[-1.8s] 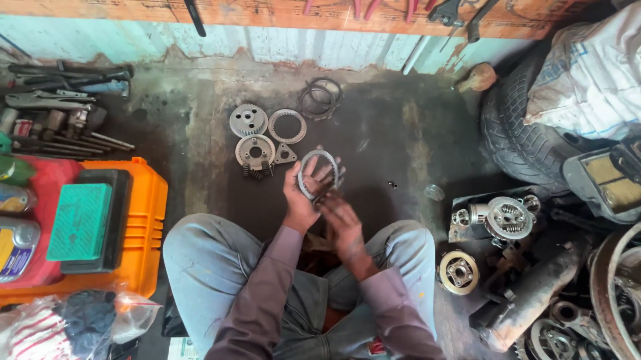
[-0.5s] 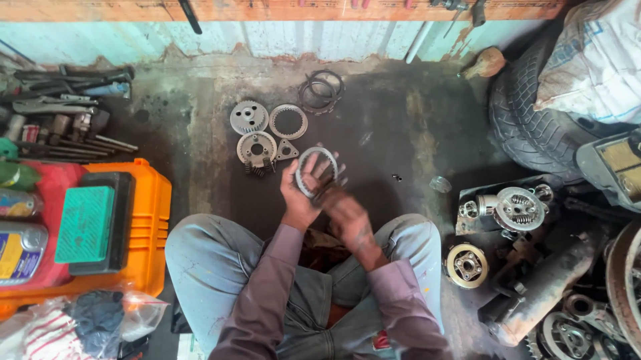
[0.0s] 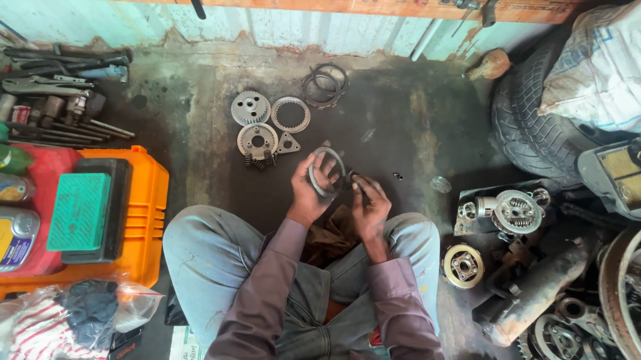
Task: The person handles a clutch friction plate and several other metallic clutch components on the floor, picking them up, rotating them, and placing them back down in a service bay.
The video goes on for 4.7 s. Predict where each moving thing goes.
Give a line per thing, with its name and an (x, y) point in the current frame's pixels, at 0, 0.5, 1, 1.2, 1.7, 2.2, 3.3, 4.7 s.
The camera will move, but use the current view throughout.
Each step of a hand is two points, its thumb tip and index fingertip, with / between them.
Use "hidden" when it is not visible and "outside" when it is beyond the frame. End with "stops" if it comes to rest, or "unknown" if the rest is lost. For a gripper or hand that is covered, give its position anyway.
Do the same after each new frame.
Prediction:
toothed steel clutch plate ring: (327, 172) (322, 169) (322, 167) (321, 168) (322, 168) (319, 165) stops
small dark sandpaper piece: (352, 179) (343, 178) (339, 180) (340, 180) (324, 190) (329, 179) (328, 186) (324, 182)
right hand: (357, 184)/(356, 175) (348, 186)/(348, 178) (343, 191)/(340, 181) (344, 189)/(342, 181) (336, 204)/(327, 195) (336, 199)/(326, 187) (333, 198)/(325, 187) (330, 196)/(323, 182)

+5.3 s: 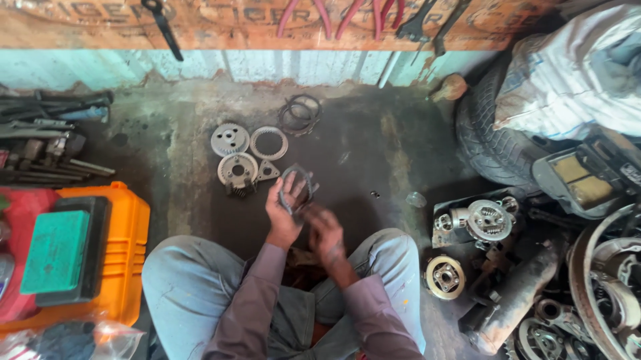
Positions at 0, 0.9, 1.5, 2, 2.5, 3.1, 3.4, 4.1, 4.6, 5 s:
toothed steel clutch plate ring: (295, 190) (293, 193) (292, 191) (292, 191) (293, 191) (293, 202) (298, 203) (290, 222) (282, 219) (283, 212)
small dark sandpaper piece: (306, 209) (304, 206) (309, 209) (311, 204) (297, 214) (316, 205) (307, 221) (319, 216) (331, 210) (305, 222)
left hand: (276, 181)/(299, 169) (274, 183)/(295, 170) (271, 181)/(295, 169) (272, 181)/(294, 167) (274, 179)/(295, 168) (275, 194)/(297, 181) (276, 193)/(298, 179) (261, 213)/(282, 201) (253, 210)/(282, 198) (254, 199)/(283, 187)
right hand: (316, 222)/(307, 211) (313, 218)/(304, 207) (318, 222)/(307, 210) (317, 214)/(308, 205) (312, 222)/(302, 214) (319, 229)/(311, 219) (319, 234)/(308, 224) (302, 270)/(288, 260) (330, 223)/(323, 206) (310, 235)/(304, 227)

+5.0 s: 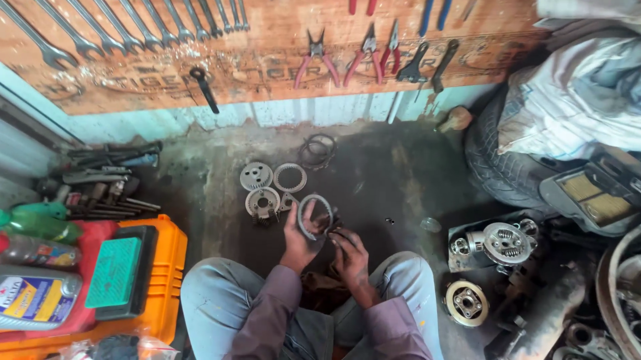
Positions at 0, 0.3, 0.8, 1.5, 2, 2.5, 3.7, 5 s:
toothed steel clutch plate ring: (314, 217) (310, 211) (308, 211) (309, 211) (312, 214) (331, 228) (327, 229) (326, 219)
small dark sandpaper piece: (334, 229) (325, 220) (325, 223) (321, 230) (311, 236) (331, 213) (330, 214) (322, 224)
left hand: (289, 202)/(316, 194) (290, 198)/(315, 191) (288, 198)/(314, 191) (291, 201)/(315, 190) (293, 200)/(318, 191) (318, 208)/(343, 211) (326, 209)/(336, 223) (315, 199)/(335, 190)
right hand: (337, 242)/(332, 233) (335, 235)/(326, 226) (334, 237)/(326, 225) (326, 241)/(320, 228) (318, 248)/(310, 238) (336, 229)/(327, 216) (331, 240)/(321, 228) (322, 237)/(320, 226)

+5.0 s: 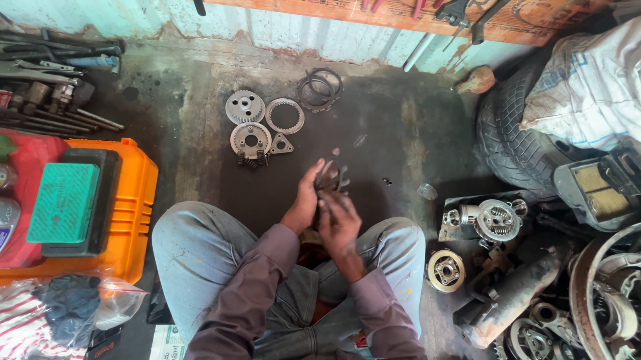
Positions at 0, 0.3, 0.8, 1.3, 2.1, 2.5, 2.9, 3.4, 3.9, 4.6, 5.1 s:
toothed steel clutch plate ring: (327, 184) (328, 182) (331, 189) (323, 191) (338, 192) (313, 167) (313, 168) (313, 169) (312, 171) (312, 169) (307, 166)
small dark sandpaper piece: (325, 190) (326, 194) (341, 171) (375, 180) (366, 178) (330, 174) (323, 192) (328, 186) (332, 184) (327, 183) (334, 185)
left hand: (318, 160)/(338, 153) (315, 160)/(340, 153) (322, 166)/(342, 168) (320, 165)/(330, 160) (331, 172)/(348, 178) (293, 153)/(323, 146) (293, 160)/(317, 143) (294, 160)/(319, 142) (291, 163)/(318, 144) (293, 162)/(321, 144) (279, 152)/(310, 139)
right hand: (325, 204)/(324, 192) (329, 207)/(324, 196) (343, 190)/(336, 175) (375, 186)/(378, 175) (355, 179)/(363, 171) (338, 194)/(337, 185) (334, 208)/(321, 193) (337, 206)/(326, 191) (340, 200)/(331, 187) (331, 204)/(324, 190) (336, 190)/(336, 182)

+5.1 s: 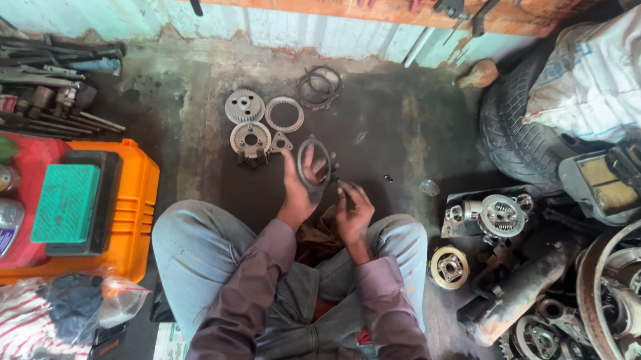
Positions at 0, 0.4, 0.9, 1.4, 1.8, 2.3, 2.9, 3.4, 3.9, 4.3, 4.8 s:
toothed steel clutch plate ring: (314, 165) (317, 175) (317, 172) (315, 173) (316, 173) (316, 173) (314, 172) (322, 175) (321, 167) (319, 168) (319, 172)
small dark sandpaper piece: (340, 185) (325, 185) (326, 187) (325, 186) (329, 185) (322, 194) (345, 182) (329, 192) (330, 189) (338, 181) (355, 180)
left hand: (285, 150)/(317, 139) (303, 153)/(319, 142) (300, 156)/(322, 144) (297, 156)/(322, 143) (299, 158)/(323, 146) (300, 157)/(324, 145) (298, 158)/(324, 150) (302, 154)/(330, 146) (303, 158)/(330, 143) (304, 161)/(330, 146) (302, 159)/(335, 151)
right hand: (342, 190)/(342, 182) (334, 201)/(324, 190) (338, 204)/(325, 192) (334, 206)/(322, 195) (336, 208)/(325, 196) (331, 208)/(318, 202) (349, 194)/(344, 184) (336, 210)/(325, 196) (332, 205)/(326, 196) (346, 201)/(338, 182) (358, 190)/(355, 185)

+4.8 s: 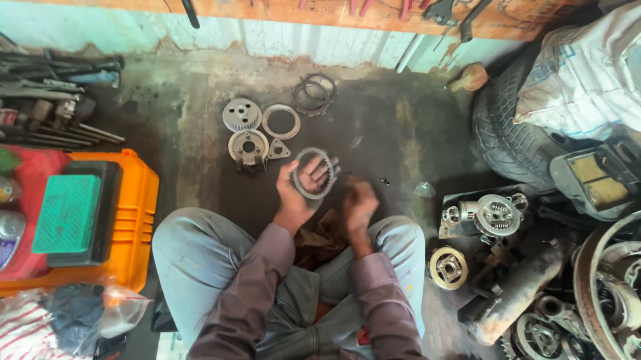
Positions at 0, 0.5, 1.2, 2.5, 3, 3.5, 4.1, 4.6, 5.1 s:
small dark sandpaper piece: (350, 179) (338, 181) (321, 188) (318, 190) (327, 188) (326, 188) (320, 188) (348, 181) (352, 185)
left hand: (294, 160)/(327, 151) (292, 154)/(324, 150) (297, 156)/(325, 143) (295, 160)/(310, 144) (297, 165)/(317, 147) (296, 168)/(318, 147) (300, 170)/(323, 149) (292, 161)/(320, 146) (288, 156)/(313, 146)
right hand: (353, 190)/(350, 184) (345, 194)/(342, 184) (327, 209)/(318, 201) (323, 205)/(315, 195) (329, 206)/(323, 195) (333, 206)/(324, 191) (326, 203)/(317, 195) (351, 184)/(349, 178) (347, 188)/(352, 179)

